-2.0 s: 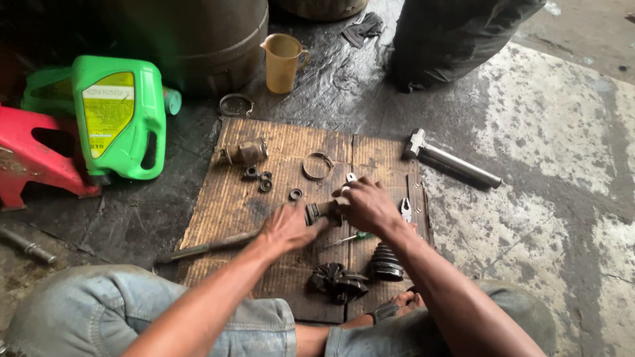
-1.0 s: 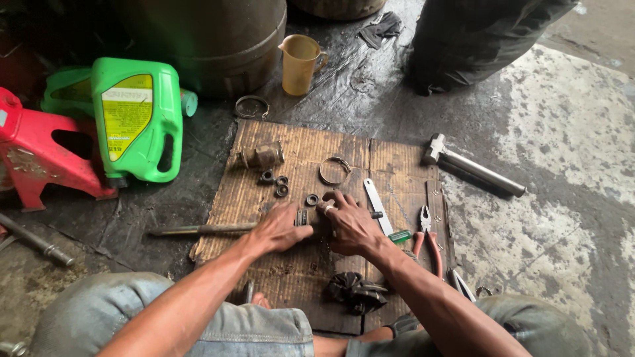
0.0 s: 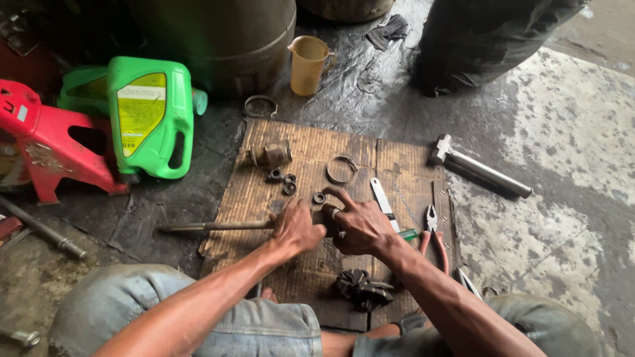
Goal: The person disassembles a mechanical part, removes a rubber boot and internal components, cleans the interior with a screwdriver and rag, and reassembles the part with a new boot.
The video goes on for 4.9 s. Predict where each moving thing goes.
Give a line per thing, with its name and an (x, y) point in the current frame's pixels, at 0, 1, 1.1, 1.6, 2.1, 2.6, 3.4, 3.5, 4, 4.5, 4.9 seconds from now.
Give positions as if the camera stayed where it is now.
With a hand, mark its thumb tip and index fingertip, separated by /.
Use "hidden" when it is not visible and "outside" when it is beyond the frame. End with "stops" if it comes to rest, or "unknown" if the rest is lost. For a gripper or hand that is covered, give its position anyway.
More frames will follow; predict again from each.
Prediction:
axle shaft with ribbed boot: (238, 226) (234, 221) (235, 221) (226, 211) (216, 223) stops
metal CV joint housing cup: (329, 219) (331, 220) (333, 219) (356, 195) (354, 186) (322, 179) (299, 185) (300, 187) (290, 190) (292, 186) (292, 185)
green-handled screwdriver: (405, 236) (405, 236) (405, 236) (405, 236) (405, 236) (405, 236) (405, 236) (405, 236) (405, 236) (379, 240) hidden
left hand: (317, 225)/(305, 205) (314, 243)/(305, 194) (307, 242)/(304, 194) (300, 227)/(292, 185) (299, 230)/(292, 180) (336, 197)/(323, 176) (307, 192)/(296, 170) (309, 190)/(297, 168) (298, 204)/(290, 171) (297, 200)/(286, 172) (302, 192)/(288, 169)
right hand: (342, 233)/(323, 210) (354, 229)/(331, 208) (353, 227)/(332, 206) (360, 215)/(357, 183) (350, 211)/(352, 184) (335, 221)/(346, 165) (357, 228)/(354, 208) (358, 228)/(353, 208) (381, 210)/(386, 195) (396, 228)/(382, 215) (400, 168)/(394, 158)

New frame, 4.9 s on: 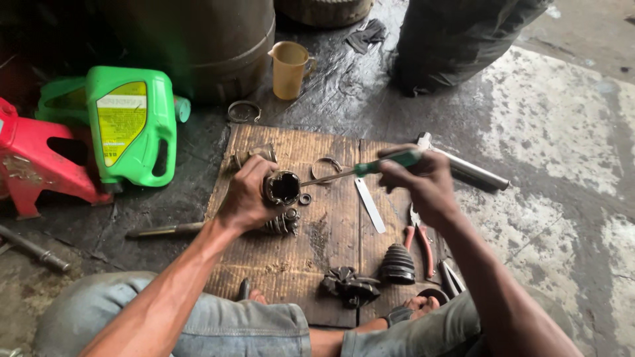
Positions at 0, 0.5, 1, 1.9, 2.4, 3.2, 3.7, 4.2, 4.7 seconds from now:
metal CV joint housing cup: (282, 187) (295, 192) (295, 192) (293, 195) (292, 194) (294, 196) (290, 191) (292, 157) (300, 110)
green-handled screwdriver: (359, 170) (323, 180) (322, 178) (331, 173) (349, 165) (337, 170) (341, 173) (368, 137) (397, 117)
small dark greasy part: hidden hidden hidden hidden hidden hidden hidden (323, 148) (329, 166)
left hand: (291, 194)/(277, 172) (305, 197)/(291, 177) (305, 198)/(291, 181) (304, 201)/(293, 180) (271, 191)/(288, 176) (270, 191)/(291, 177) (289, 203)/(282, 189) (308, 160)/(298, 156) (297, 111)/(291, 110)
right hand: (383, 167)/(378, 157) (335, 185)/(334, 174) (335, 184)/(334, 174) (350, 173)/(349, 171) (372, 162)/(369, 157) (351, 176)/(350, 169) (359, 168)/(354, 171) (379, 141)/(373, 152) (394, 124)/(389, 136)

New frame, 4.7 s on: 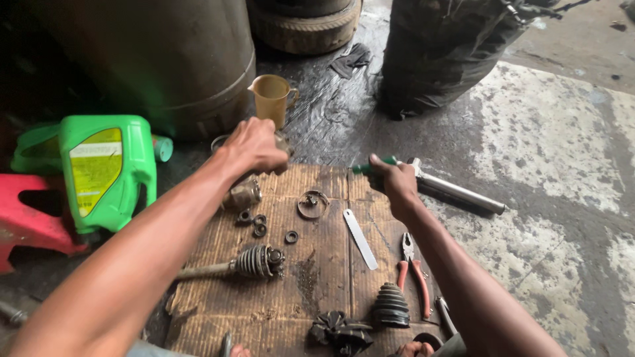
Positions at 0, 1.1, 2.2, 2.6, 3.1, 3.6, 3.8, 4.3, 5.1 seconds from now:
metal CV joint housing cup: (275, 152) (225, 229) (255, 252) (263, 249) (244, 249) (268, 257) (274, 267) (277, 275) (270, 245)
green-handled screwdriver: (365, 169) (281, 309) stops
metal boot clamp ring: (313, 205) (312, 209) (386, 224) stops
left hand: (271, 154)/(265, 152) (241, 248)/(222, 227) (267, 254)/(251, 235) (270, 239)/(268, 234) (245, 212)/(249, 217) (265, 259)/(264, 251) (256, 280)/(271, 265) (254, 294)/(281, 278) (258, 262)/(266, 242)
right hand: (373, 158)/(370, 170) (317, 223)/(320, 216) (317, 276)/(307, 236) (290, 294)/(296, 219) (310, 264)/(313, 230) (326, 258)/(278, 259) (320, 240)/(276, 255) (313, 267)/(292, 272) (319, 278)/(282, 247)

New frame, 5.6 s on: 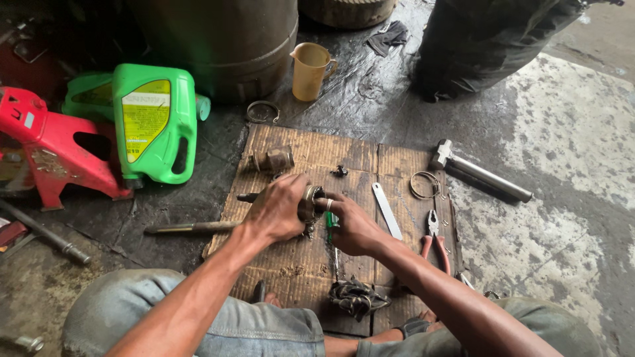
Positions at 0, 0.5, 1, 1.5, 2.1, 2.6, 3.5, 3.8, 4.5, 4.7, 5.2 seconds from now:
left hand: (295, 206)/(303, 190) (296, 210)/(303, 188) (305, 210)/(306, 191) (304, 212)/(303, 190) (298, 203)/(302, 191) (291, 200)/(295, 185) (301, 212)/(304, 196) (299, 214)/(305, 191) (316, 205)/(299, 192) (312, 213)/(305, 194) (297, 205)/(304, 183)
right hand: (339, 231)/(312, 200) (340, 220)/(313, 200) (339, 235)/(311, 205) (333, 229)/(308, 208) (337, 245)/(312, 215) (334, 243)/(320, 203) (334, 248)/(315, 209) (334, 241)/(315, 208) (336, 242)/(312, 207) (332, 247)/(316, 216) (334, 246)/(307, 222)

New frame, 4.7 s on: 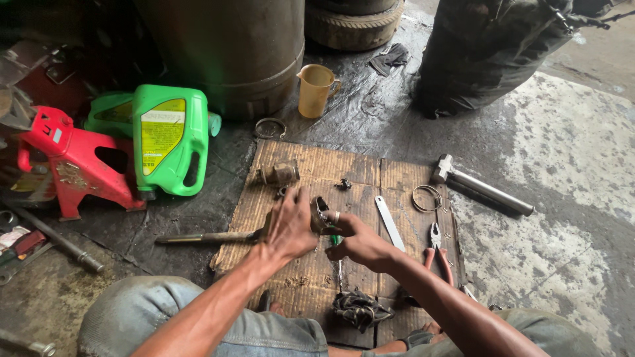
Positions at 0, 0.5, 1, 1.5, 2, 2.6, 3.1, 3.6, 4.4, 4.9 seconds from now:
metal CV joint housing cup: (316, 214) (320, 215) (300, 193) (290, 186) (294, 191) (301, 195) (311, 220) (312, 218) (306, 207) (311, 214)
left hand: (314, 221)/(308, 203) (299, 213)/(307, 192) (291, 204)/(289, 182) (301, 205)/(280, 171) (287, 207)/(282, 169) (315, 212)/(292, 181) (311, 239)/(312, 208) (304, 228)/(312, 205) (308, 218)/(303, 192) (320, 219)/(314, 196)
right hand: (333, 255)/(318, 225) (336, 253)/(309, 230) (344, 249)/(327, 202) (389, 176)/(364, 154) (357, 186)/(366, 183) (392, 188)/(365, 177) (383, 220)/(323, 219) (344, 223)/(329, 220) (344, 236)/(325, 200) (344, 242)/(330, 233)

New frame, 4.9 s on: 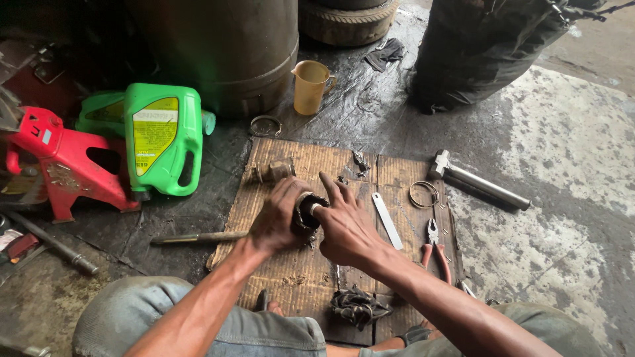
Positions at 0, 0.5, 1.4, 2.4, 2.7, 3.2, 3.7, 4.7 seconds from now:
metal CV joint housing cup: (307, 210) (311, 207) (311, 211) (305, 202) (295, 198) (292, 192) (294, 194) (304, 227)
left hand: (316, 215)/(310, 192) (316, 208)/(309, 189) (318, 211)/(311, 187) (308, 209)/(301, 191) (304, 204)/(293, 188) (299, 200)/(290, 178) (300, 207)/(290, 185) (304, 249)/(311, 226)
right hand: (340, 238)/(326, 229) (338, 237)/(312, 209) (340, 228)/(323, 223) (343, 237)/(322, 202) (363, 219)/(353, 190) (378, 172)/(374, 165) (384, 184)/(388, 181) (335, 218)/(325, 211)

